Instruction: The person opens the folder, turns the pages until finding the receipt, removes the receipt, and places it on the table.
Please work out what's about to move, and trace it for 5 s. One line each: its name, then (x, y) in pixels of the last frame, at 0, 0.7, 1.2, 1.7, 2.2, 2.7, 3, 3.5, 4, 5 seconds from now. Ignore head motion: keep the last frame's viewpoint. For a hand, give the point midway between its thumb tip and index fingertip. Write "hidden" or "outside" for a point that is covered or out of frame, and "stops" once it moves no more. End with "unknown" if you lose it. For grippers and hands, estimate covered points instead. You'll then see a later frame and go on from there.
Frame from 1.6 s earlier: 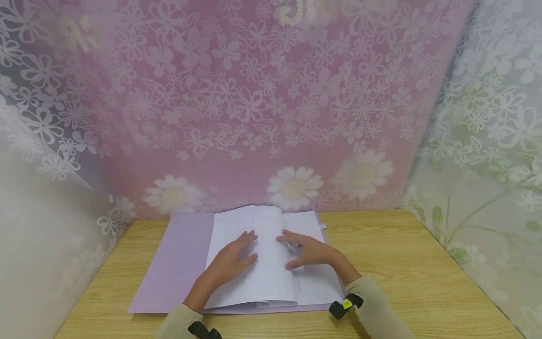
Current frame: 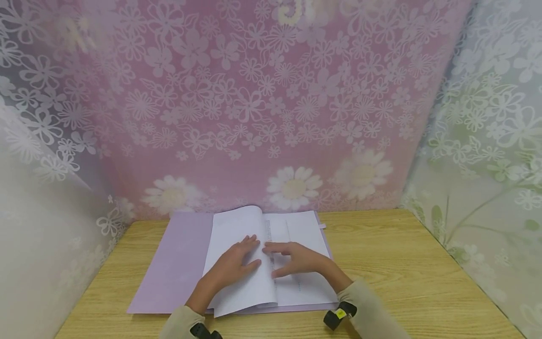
right hand: (273, 262) (268, 266) (274, 250) (296, 226) (313, 218) (316, 221) (315, 222) (315, 218) (314, 216) (318, 235)

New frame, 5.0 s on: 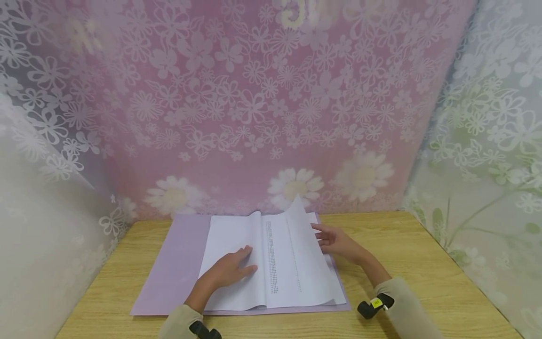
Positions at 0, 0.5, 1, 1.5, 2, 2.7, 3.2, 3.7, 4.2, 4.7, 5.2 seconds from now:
white paper page: (297, 256) (293, 256) (288, 253) (280, 256) (278, 256) (267, 258) (255, 258) (244, 259) (239, 259) (237, 260) (235, 261)
right hand: (319, 236) (306, 236) (294, 242) (290, 247) (287, 249) (282, 248) (279, 249) (275, 256) (271, 260) (270, 260) (272, 255)

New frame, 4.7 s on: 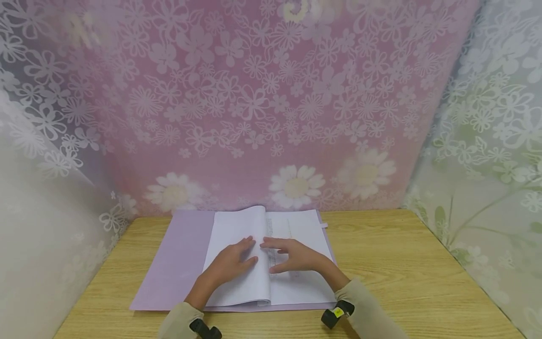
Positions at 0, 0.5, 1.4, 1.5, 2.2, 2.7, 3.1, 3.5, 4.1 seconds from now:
right hand: (271, 258) (273, 253) (300, 221) (305, 220) (318, 224) stops

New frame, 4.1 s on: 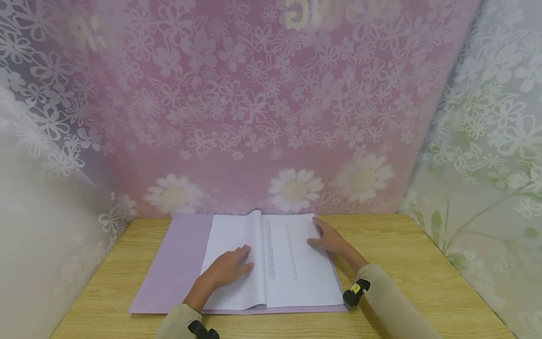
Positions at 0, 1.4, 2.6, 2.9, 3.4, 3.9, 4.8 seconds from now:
right hand: (316, 228) (317, 221) (314, 214) (309, 214) (298, 230) (294, 236) (302, 225)

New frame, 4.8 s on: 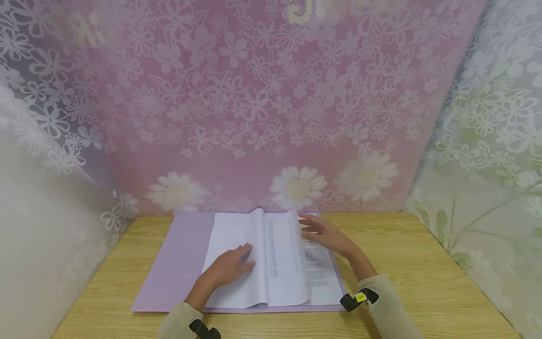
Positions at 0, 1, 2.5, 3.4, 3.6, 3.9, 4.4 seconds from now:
white paper page: (292, 256) (283, 252) (244, 254) (238, 259) stops
left hand: (258, 253) (263, 231) (268, 248) (256, 255) stops
right hand: (304, 223) (290, 240) (279, 243) (308, 220) (310, 220) (311, 223) (312, 224)

